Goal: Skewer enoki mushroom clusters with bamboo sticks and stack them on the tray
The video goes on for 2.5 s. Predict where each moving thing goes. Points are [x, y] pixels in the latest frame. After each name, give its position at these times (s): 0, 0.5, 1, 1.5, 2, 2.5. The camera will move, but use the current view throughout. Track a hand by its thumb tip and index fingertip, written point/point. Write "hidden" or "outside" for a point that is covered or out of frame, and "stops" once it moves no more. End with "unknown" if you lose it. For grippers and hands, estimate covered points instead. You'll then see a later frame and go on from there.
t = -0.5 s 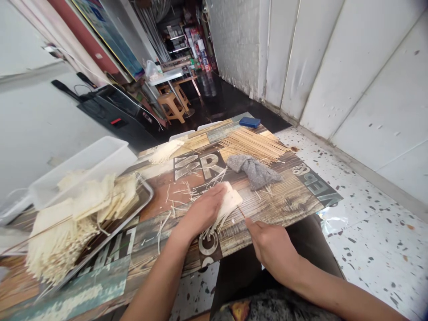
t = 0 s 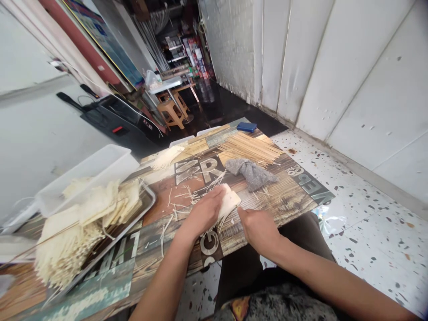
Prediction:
flat enoki mushroom cluster: [227, 204] [215, 179] [231, 196] stops
thin bamboo skewer: [237, 208] [234, 193] [240, 215] stops
left hand: [223, 203]/[229, 192] [200, 209]/[197, 190] [210, 226]/[211, 208] [228, 229]/[225, 210] [229, 230]/[225, 209] [229, 229]/[221, 206]
right hand: [248, 221]/[241, 213] [249, 208]/[233, 196] [256, 224]/[242, 216] stops

